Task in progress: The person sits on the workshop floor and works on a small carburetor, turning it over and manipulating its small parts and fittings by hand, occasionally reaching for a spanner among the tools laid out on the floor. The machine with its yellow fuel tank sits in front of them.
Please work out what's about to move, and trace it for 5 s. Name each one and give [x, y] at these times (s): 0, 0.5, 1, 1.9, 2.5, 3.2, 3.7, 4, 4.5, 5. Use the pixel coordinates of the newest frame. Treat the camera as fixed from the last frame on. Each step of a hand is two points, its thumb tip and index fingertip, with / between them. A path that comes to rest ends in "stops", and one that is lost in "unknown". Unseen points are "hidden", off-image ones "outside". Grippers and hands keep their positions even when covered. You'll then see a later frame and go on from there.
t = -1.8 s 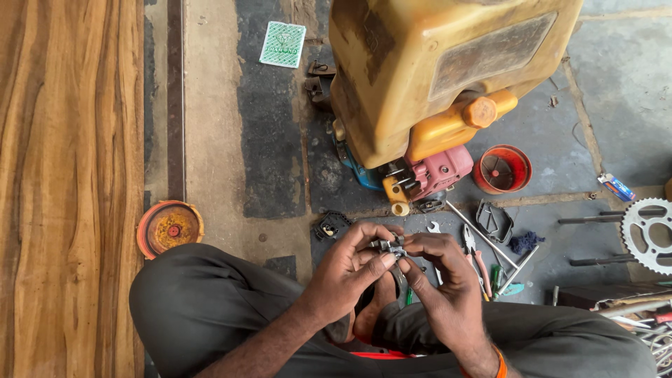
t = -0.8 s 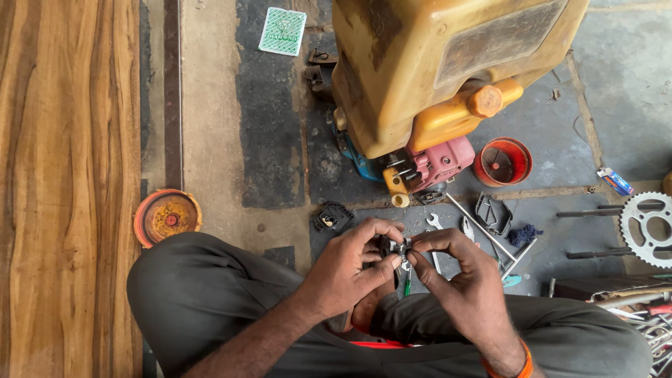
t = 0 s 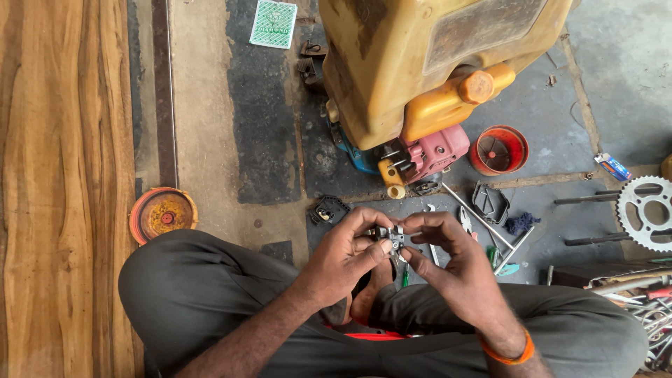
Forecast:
small metal carburetor: [390, 237] [387, 234] [388, 243] [360, 227] [353, 224] [359, 218] [351, 221] [355, 221] [366, 225] [367, 222]
small black throttle valve with brass pin: hidden hidden hidden [412, 234] [412, 234] [412, 234] [412, 234] [407, 236] [399, 238] [391, 241]
left hand: [388, 242]/[391, 227] [385, 244]/[384, 228] [390, 255]/[390, 236] [355, 226]/[355, 214] [345, 223]/[347, 212] [356, 220]/[355, 206] [347, 222]/[345, 209] [352, 224]/[350, 210] [359, 221]/[361, 212] [360, 219]/[362, 207]
right hand: [404, 257]/[409, 226] [395, 253]/[401, 223] [404, 253]/[405, 233] [471, 194]/[468, 192] [405, 241]/[410, 238] [406, 227]/[415, 228] [417, 240]/[423, 239] [414, 242]/[422, 239] [416, 241]/[414, 241] [396, 241]/[399, 234]

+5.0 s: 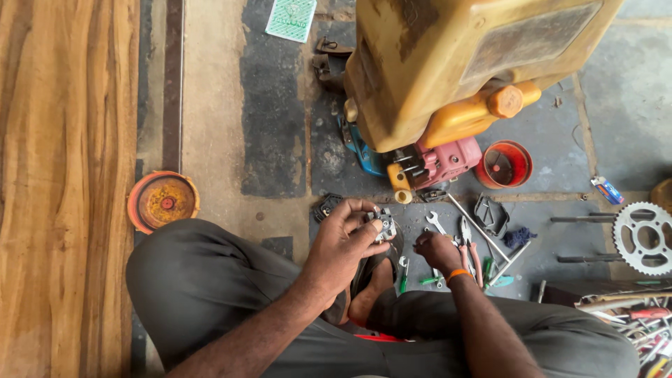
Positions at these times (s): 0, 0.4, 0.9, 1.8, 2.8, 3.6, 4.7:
small metal carburetor: [381, 226] [380, 227] [387, 240] [390, 235] [396, 253] [395, 258] [401, 256]
small black throttle valve with brass pin: [416, 247] [407, 243] [421, 238] [419, 260] hidden hidden hidden
left hand: [376, 222]/[377, 210] [378, 232]/[377, 219] [386, 243]/[391, 230] [384, 230]/[389, 222] [397, 256]/[402, 239] [405, 268]/[410, 253] [407, 264]/[416, 250]
right hand: [397, 246]/[400, 239] [399, 240]/[403, 234] [423, 250]/[421, 232] [411, 252]/[413, 250] [422, 277]/[404, 238] [435, 290]/[406, 252] [450, 292]/[415, 247]

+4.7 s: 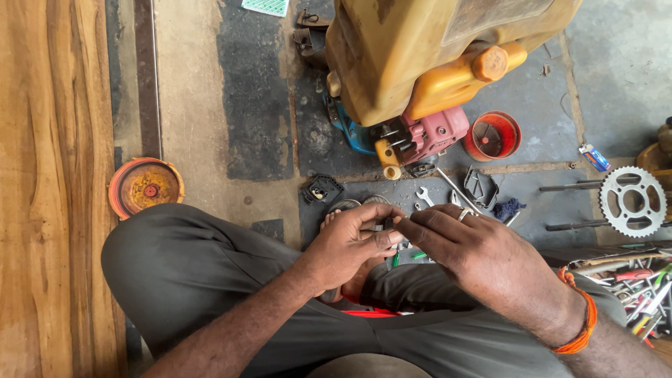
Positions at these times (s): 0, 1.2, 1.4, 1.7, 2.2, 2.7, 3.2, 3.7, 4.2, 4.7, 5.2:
small metal carburetor: [390, 227] [395, 216] [395, 214] [390, 213] [384, 217] [382, 217] [382, 215] [390, 216] [389, 216] [391, 218] [392, 220]
left hand: [396, 235]/[405, 220] [386, 217]/[400, 204] [386, 228]/[398, 206] [386, 236]/[394, 200] [389, 218]/[389, 210] [382, 213]/[383, 208] [380, 213]/[383, 205] [387, 232]/[391, 209] [389, 233]/[391, 211] [394, 236]/[396, 207] [399, 237]/[400, 206]
right hand: [438, 258]/[402, 216] [401, 237]/[423, 223] [400, 233]/[422, 221] [399, 229]/[420, 219] [395, 233]/[408, 228] [393, 237]/[402, 221] [391, 233]/[401, 222] [399, 236]/[412, 225] [406, 233]/[412, 228] [405, 236]/[412, 220] [408, 244]/[408, 219]

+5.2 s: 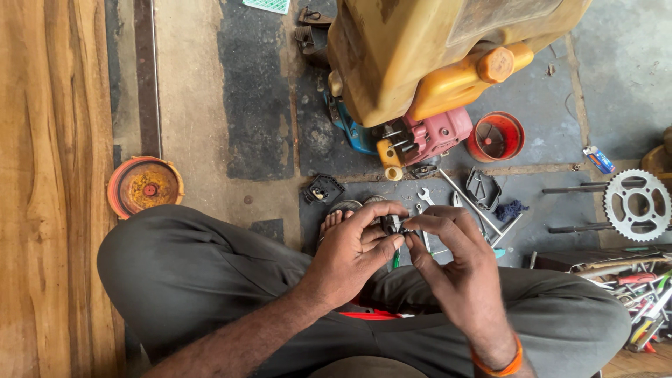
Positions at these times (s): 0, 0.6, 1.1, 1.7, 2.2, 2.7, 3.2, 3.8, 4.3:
small metal carburetor: [394, 225] [384, 218] [389, 214] [393, 216] [385, 214] [384, 218] [387, 219] [391, 220] [393, 222]
small black throttle valve with brass pin: [414, 214] [414, 214] hidden hidden [410, 209] [449, 230] [489, 237] [479, 218] [455, 223]
left hand: [400, 241]/[402, 210] [381, 232]/[386, 207] [388, 228]/[391, 201] [393, 231]/[396, 208] [384, 229]/[387, 204] [385, 232]/[389, 208] [389, 233]/[392, 211] [391, 234]/[396, 210] [397, 237]/[400, 214]
right hand: [409, 249]/[410, 224] [449, 194]/[453, 186] [400, 222]/[417, 225] [403, 231]/[410, 239] [414, 207]/[408, 201] [464, 232]/[452, 221] [491, 237]/[475, 222] [483, 229]/[476, 217] [466, 235]/[456, 223]

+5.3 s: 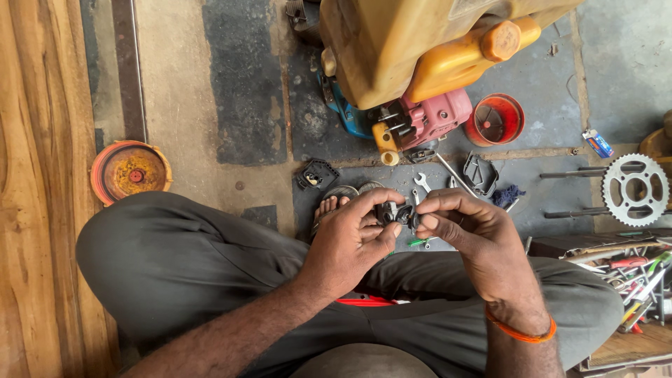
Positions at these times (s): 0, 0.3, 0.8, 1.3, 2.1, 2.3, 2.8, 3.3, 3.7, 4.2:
right hand: [430, 222]/[424, 211] [427, 225]/[420, 211] [417, 231]/[417, 210] [417, 232]/[418, 209] [429, 224]/[435, 201] [413, 235]/[420, 206] [410, 238]/[413, 205] [408, 234]/[416, 211] [434, 223]/[430, 206] [432, 218]/[429, 205]

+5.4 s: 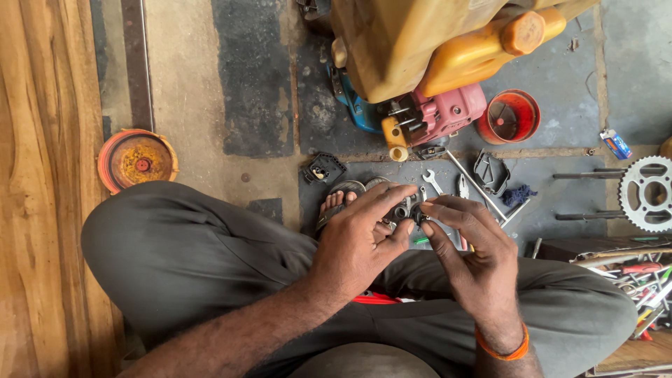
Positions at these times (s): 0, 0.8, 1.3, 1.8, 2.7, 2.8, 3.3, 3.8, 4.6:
left hand: [411, 225]/[412, 186] [406, 230]/[412, 200] [399, 223]/[408, 199] [400, 217]/[412, 200] [402, 221]/[414, 204] [402, 222]/[413, 203] [403, 224]/[413, 204] [405, 225]/[412, 198] [408, 233]/[415, 203]
right hand: [426, 228]/[428, 207] [415, 241]/[425, 214] [461, 221]/[461, 206] [438, 230]/[440, 214] [431, 233]/[433, 212] [431, 233]/[432, 214] [433, 231]/[433, 212] [419, 241]/[431, 210] [424, 241]/[432, 213]

